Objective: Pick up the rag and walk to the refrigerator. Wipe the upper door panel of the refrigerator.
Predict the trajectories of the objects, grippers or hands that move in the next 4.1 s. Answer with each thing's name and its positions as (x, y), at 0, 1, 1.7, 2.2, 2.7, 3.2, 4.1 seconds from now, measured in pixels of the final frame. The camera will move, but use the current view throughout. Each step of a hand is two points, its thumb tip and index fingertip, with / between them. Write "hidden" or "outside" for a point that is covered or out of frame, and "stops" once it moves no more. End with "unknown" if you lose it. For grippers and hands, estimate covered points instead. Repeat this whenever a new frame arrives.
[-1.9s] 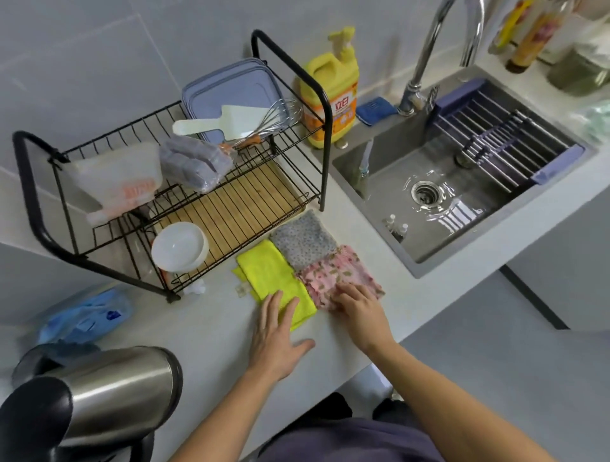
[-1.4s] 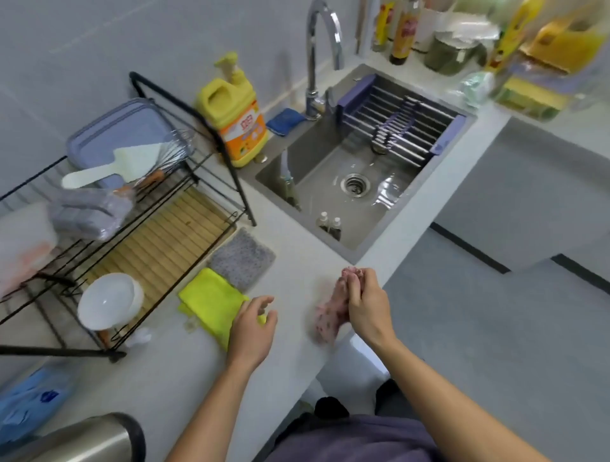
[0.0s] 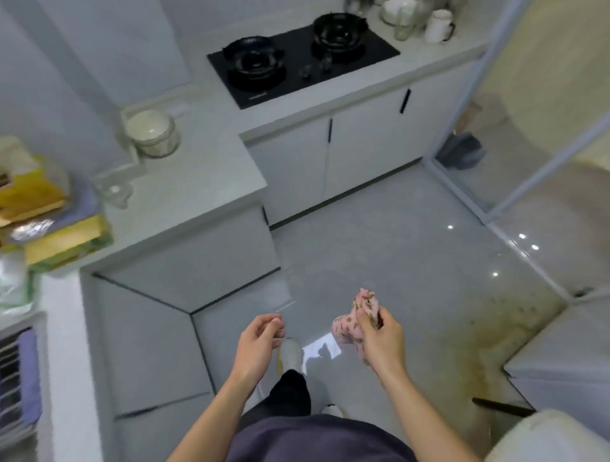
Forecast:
pink floral rag: (356, 324) (431, 192) (508, 160) (557, 133) outside outside outside
left hand: (275, 323)/(282, 322) (369, 168)/(375, 171) (469, 124)/(471, 129) (526, 104)/(527, 108) (609, 119)/(606, 124) outside outside
right hand: (360, 311)/(358, 312) (440, 191)/(436, 192) (515, 161)/(511, 161) (568, 141)/(564, 136) outside outside outside

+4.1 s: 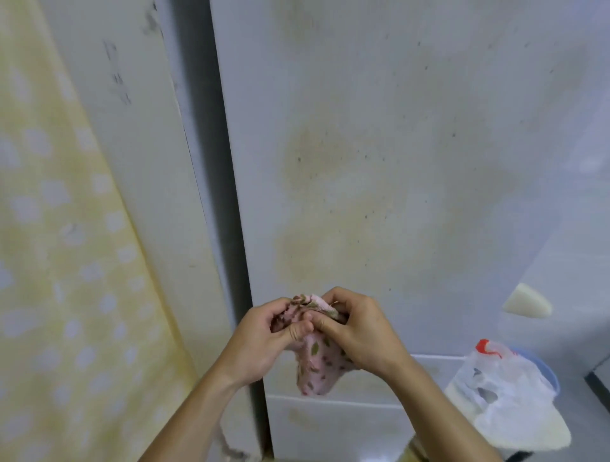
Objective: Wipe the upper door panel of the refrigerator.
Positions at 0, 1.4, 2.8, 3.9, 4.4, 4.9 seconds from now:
pink floral rag: (316, 345) (281, 107) (275, 27) outside (362, 60) outside
left hand: (313, 317)/(312, 312) (269, 49)/(305, 68) outside outside (251, 13)/outside outside
right hand: (305, 309)/(319, 314) (279, 18)/(306, 33) (230, 34)/outside outside (330, 66)/(354, 4) outside

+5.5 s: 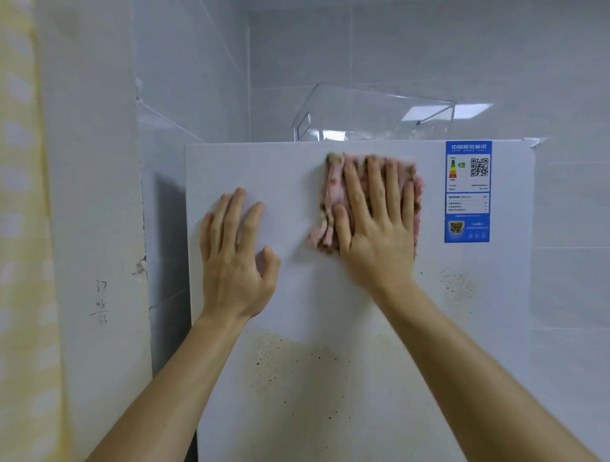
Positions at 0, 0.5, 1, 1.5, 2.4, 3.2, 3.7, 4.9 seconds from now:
pink floral rag: (367, 203) (381, 266) (406, 182) (422, 231) (491, 175) (496, 224) (474, 288) (330, 262)
left hand: (263, 246)/(253, 203) (287, 244)/(282, 205) (311, 243)/(296, 205) (334, 243)/(328, 204) (365, 245)/(340, 205) (363, 250)/(344, 205) (349, 256)/(326, 210) (253, 292)/(247, 259)
right hand: (345, 206)/(360, 166) (360, 263)/(367, 228) (390, 183)/(405, 149) (405, 225)/(420, 187) (478, 176)/(490, 142) (477, 225)/(488, 190) (449, 296)/(467, 260) (303, 255)/(322, 222)

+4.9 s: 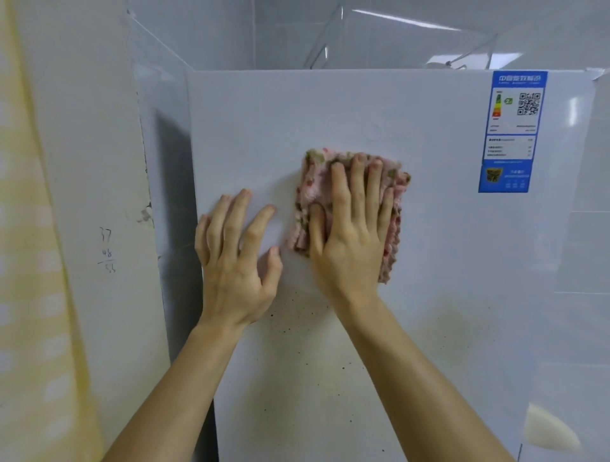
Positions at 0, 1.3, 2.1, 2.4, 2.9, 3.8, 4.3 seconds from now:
pink floral rag: (351, 211) (285, 299) (255, 332) (253, 301) (257, 332) (322, 328) (344, 305)
left hand: (267, 243)/(260, 207) (195, 267)/(198, 228) (180, 272)/(181, 229) (181, 270)/(174, 228) (186, 275)/(191, 236) (251, 286)/(251, 248) (259, 287)/(256, 246)
right hand: (321, 203)/(343, 167) (251, 310)/(264, 277) (239, 350)/(227, 313) (229, 294)/(216, 268) (251, 337)/(236, 307) (321, 318)/(306, 296) (344, 306)/(335, 285)

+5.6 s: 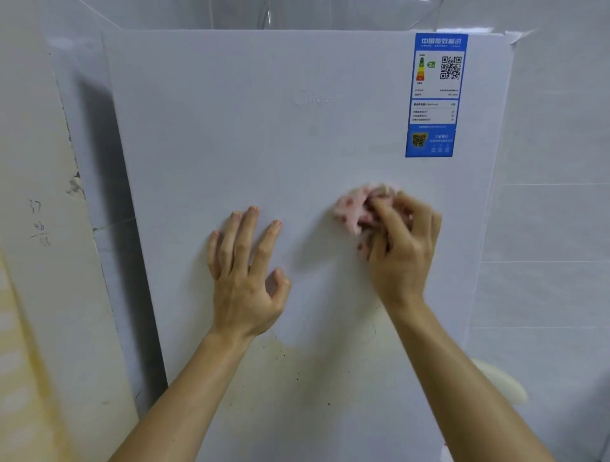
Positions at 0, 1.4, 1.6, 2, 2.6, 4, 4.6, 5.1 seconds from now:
pink floral rag: (367, 214) (418, 298) (440, 200) (436, 303) (421, 168) (317, 177) (266, 212) (223, 303)
left hand: (274, 267)/(271, 221) (320, 264)/(319, 218) (328, 262)/(327, 217) (326, 262)/(327, 217) (310, 258)/(310, 216) (224, 256)/(218, 214) (217, 253)/(212, 212) (172, 255)/(166, 217)
right hand: (387, 214)/(378, 194) (429, 291)/(426, 274) (458, 207)/(451, 190) (437, 309)/(445, 286) (421, 200)/(426, 172) (318, 198)/(319, 186) (300, 201)/(295, 189) (222, 316)/(222, 293)

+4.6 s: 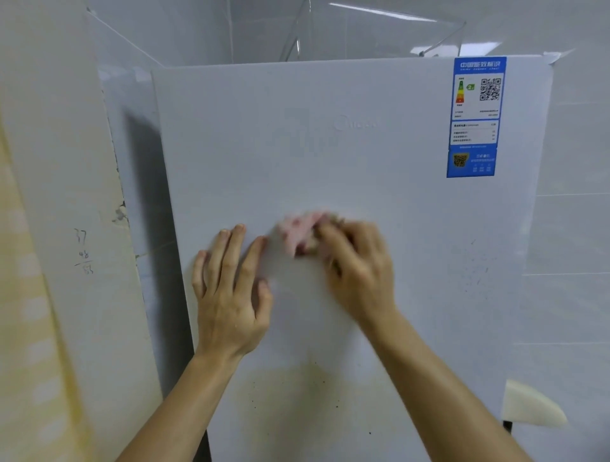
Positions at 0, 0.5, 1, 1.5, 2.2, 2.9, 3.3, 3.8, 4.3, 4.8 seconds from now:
pink floral rag: (307, 235) (263, 329) (251, 227) (223, 255) (213, 351) (265, 365) (244, 361) (261, 355) (255, 344) (230, 357)
left hand: (257, 277)/(252, 237) (214, 281)/(207, 243) (194, 291)/(192, 244) (167, 293)/(162, 248) (188, 316)/(208, 298) (245, 335)/(265, 341) (227, 295)/(248, 282) (221, 300)/(211, 294) (208, 300)/(212, 295) (215, 279)/(225, 276)
right hand: (342, 224)/(335, 212) (264, 343)/(261, 318) (282, 240)/(266, 232) (257, 241)/(243, 241) (214, 339)/(205, 332) (302, 270)/(300, 280) (296, 307)/(292, 392) (278, 309)/(315, 294) (290, 314)/(290, 309) (246, 306)/(234, 308)

